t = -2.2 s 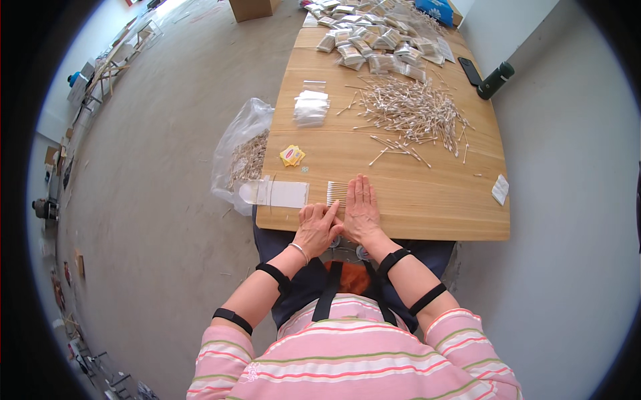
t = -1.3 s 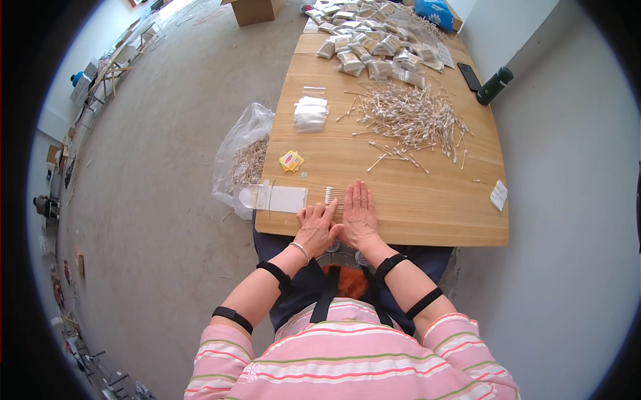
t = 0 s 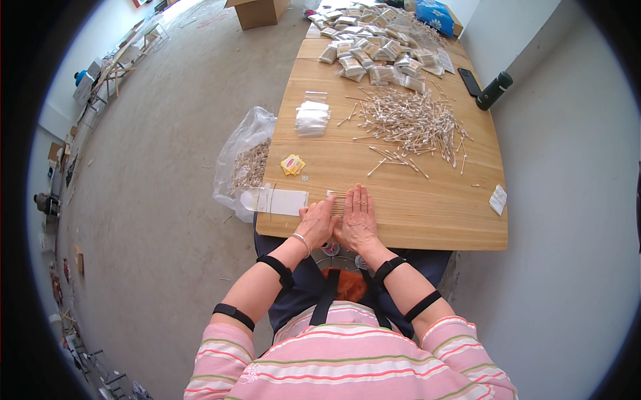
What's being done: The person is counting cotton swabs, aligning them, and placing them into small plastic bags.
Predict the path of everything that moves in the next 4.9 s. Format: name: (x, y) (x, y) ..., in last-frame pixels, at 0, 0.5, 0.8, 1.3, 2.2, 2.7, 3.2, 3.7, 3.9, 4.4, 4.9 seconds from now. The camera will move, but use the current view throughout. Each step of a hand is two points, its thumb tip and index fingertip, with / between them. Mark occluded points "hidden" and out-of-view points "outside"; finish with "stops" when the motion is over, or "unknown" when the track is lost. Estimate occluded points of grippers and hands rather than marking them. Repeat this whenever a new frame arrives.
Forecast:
first bunch of cotton swabs: (338, 203) (337, 205) (317, 205) (302, 204) (289, 203) (285, 201) (287, 203) (284, 204) (285, 202) (267, 202) (258, 205)
left hand: (337, 218)/(336, 196) (335, 216)/(332, 196) (307, 196)/(309, 185) (285, 190)/(293, 179) (276, 188)/(285, 178) (270, 188)/(279, 178) (273, 189)/(283, 179) (272, 191)/(278, 180) (262, 207)/(262, 181) (258, 213)/(263, 188) (258, 192)/(262, 194)
right hand: (335, 221)/(354, 189) (329, 229)/(350, 194) (310, 225)/(333, 193) (295, 221)/(319, 191) (283, 222)/(301, 192) (281, 222)/(295, 191) (282, 223)/(296, 192) (280, 224)/(294, 193) (279, 223)/(295, 192) (261, 222)/(275, 190) (253, 219)/(266, 189)

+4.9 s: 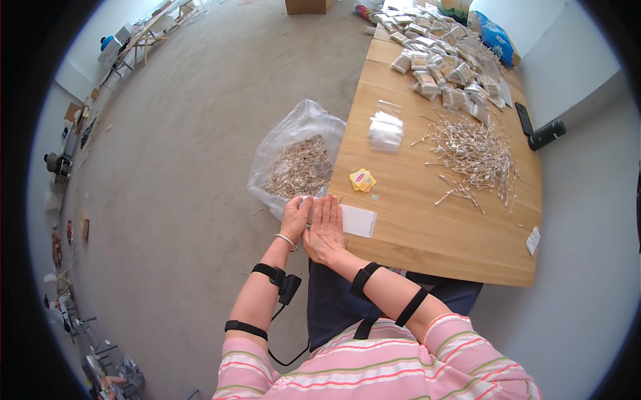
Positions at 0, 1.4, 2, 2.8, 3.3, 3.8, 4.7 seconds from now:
second bunch of cotton swabs: (460, 190) (460, 190) (460, 190) (460, 190) (460, 190) (460, 190) (422, 219)
yellow paper label: hidden (358, 180) (360, 181) (357, 187) (326, 215) stops
small clear plastic bag: (306, 211) (319, 209) (319, 209) (320, 209) (320, 208) (315, 209) (322, 211)
right hand: (302, 228)/(322, 198) (362, 185)/(361, 173) (363, 187)/(358, 173) (358, 188)/(364, 190) (336, 211)/(338, 215) (325, 208)/(333, 209) (425, 225)/(425, 220)

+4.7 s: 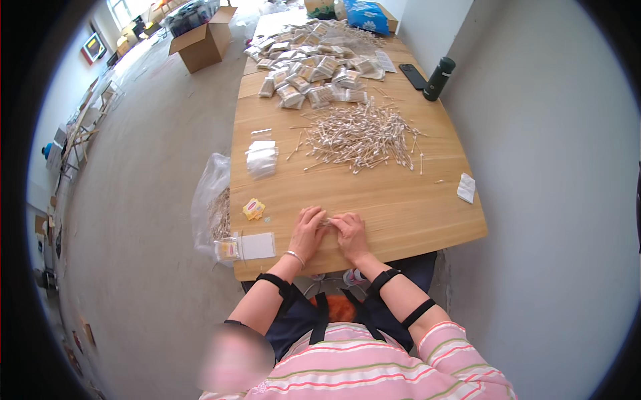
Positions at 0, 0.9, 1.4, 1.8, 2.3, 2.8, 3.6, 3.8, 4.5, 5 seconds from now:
second bunch of cotton swabs: (329, 221) (328, 215) (337, 223) (338, 225) (322, 228) (323, 235) (336, 227) (332, 227) (318, 230) (326, 231)
left hand: (326, 228)/(324, 212) (329, 233)/(328, 224) (328, 226)/(326, 216) (328, 226)/(327, 219) (310, 219)/(313, 209) (306, 216)/(310, 208) (328, 239)/(326, 218) (327, 240)/(325, 221) (323, 238)/(314, 213) (325, 238)/(318, 219)
right hand: (335, 225)/(333, 220) (332, 217)/(331, 206) (357, 214)/(357, 209) (360, 200)/(360, 196) (323, 252)/(332, 219) unknown

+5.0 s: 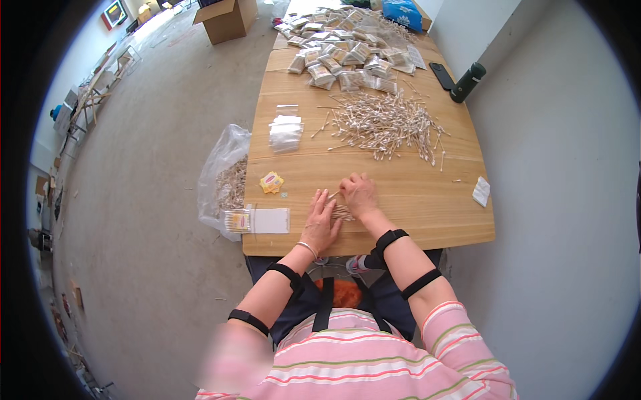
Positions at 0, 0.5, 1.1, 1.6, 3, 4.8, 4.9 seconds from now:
second bunch of cotton swabs: (342, 213) (327, 216) (334, 213) (328, 212) (324, 215) stops
left hand: (339, 220)/(335, 200) (316, 207)/(316, 191) (309, 200)/(313, 188) (304, 195)/(311, 185) (312, 204)/(316, 192) (329, 247)/(323, 220) (329, 247)/(322, 220)
right hand: (343, 191)/(342, 186) (321, 239)/(338, 205) (346, 212)/(357, 191) (340, 205)/(345, 187) (319, 235)/(335, 200) (324, 238)/(333, 201) (326, 238)/(333, 201)

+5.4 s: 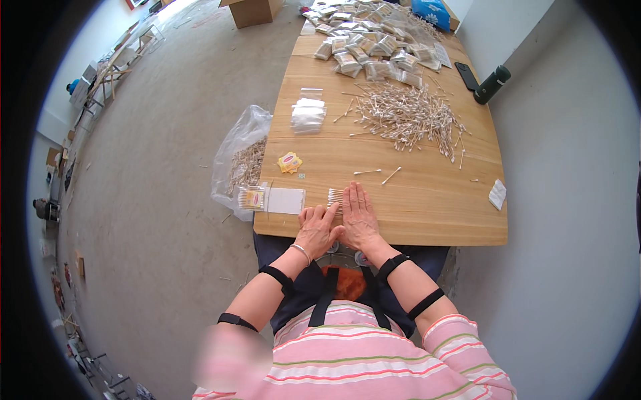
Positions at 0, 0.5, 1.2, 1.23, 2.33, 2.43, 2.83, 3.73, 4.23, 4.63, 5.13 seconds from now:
second bunch of cotton swabs: (337, 199) (336, 200) (337, 201) (337, 201) (293, 199) (294, 198) (290, 198) (281, 200) (262, 200) (252, 200) (248, 200)
left hand: (342, 229)/(336, 203) (344, 224)/(337, 200) (337, 217)/(335, 194) (337, 217)/(334, 194) (286, 194)/(284, 179) (283, 191)/(283, 178) (280, 189)/(284, 177) (255, 190)/(245, 176) (250, 189)/(258, 184) (239, 185)/(246, 178) (239, 191)/(243, 184)

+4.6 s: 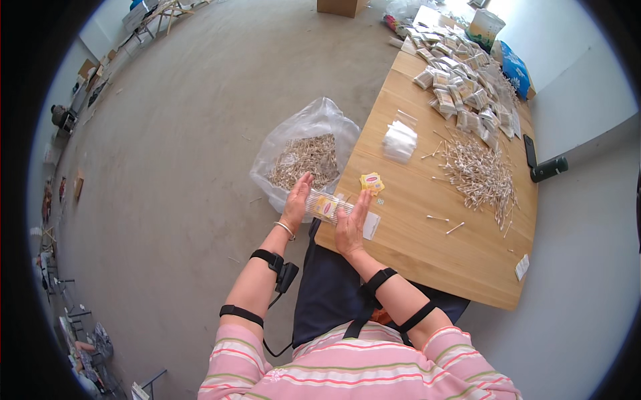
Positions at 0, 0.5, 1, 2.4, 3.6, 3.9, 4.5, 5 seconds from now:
third bunch of cotton swabs: hidden hidden (443, 190) (448, 215) (407, 230) (412, 230) (410, 233) (407, 230)
left hand: (308, 181)/(313, 175) (302, 186)/(306, 179) (391, 232)/(401, 217) (395, 226)/(399, 221) (399, 212)/(401, 209) (408, 229)/(411, 222) (405, 235)/(408, 232) (408, 235)/(415, 225)
right hand: (338, 209)/(365, 190) (331, 198)/(346, 174) (426, 197)/(438, 185) (447, 217)/(448, 217) (415, 236)/(417, 232) (414, 233)/(417, 225) (418, 206)/(419, 205) (415, 222)/(412, 221)

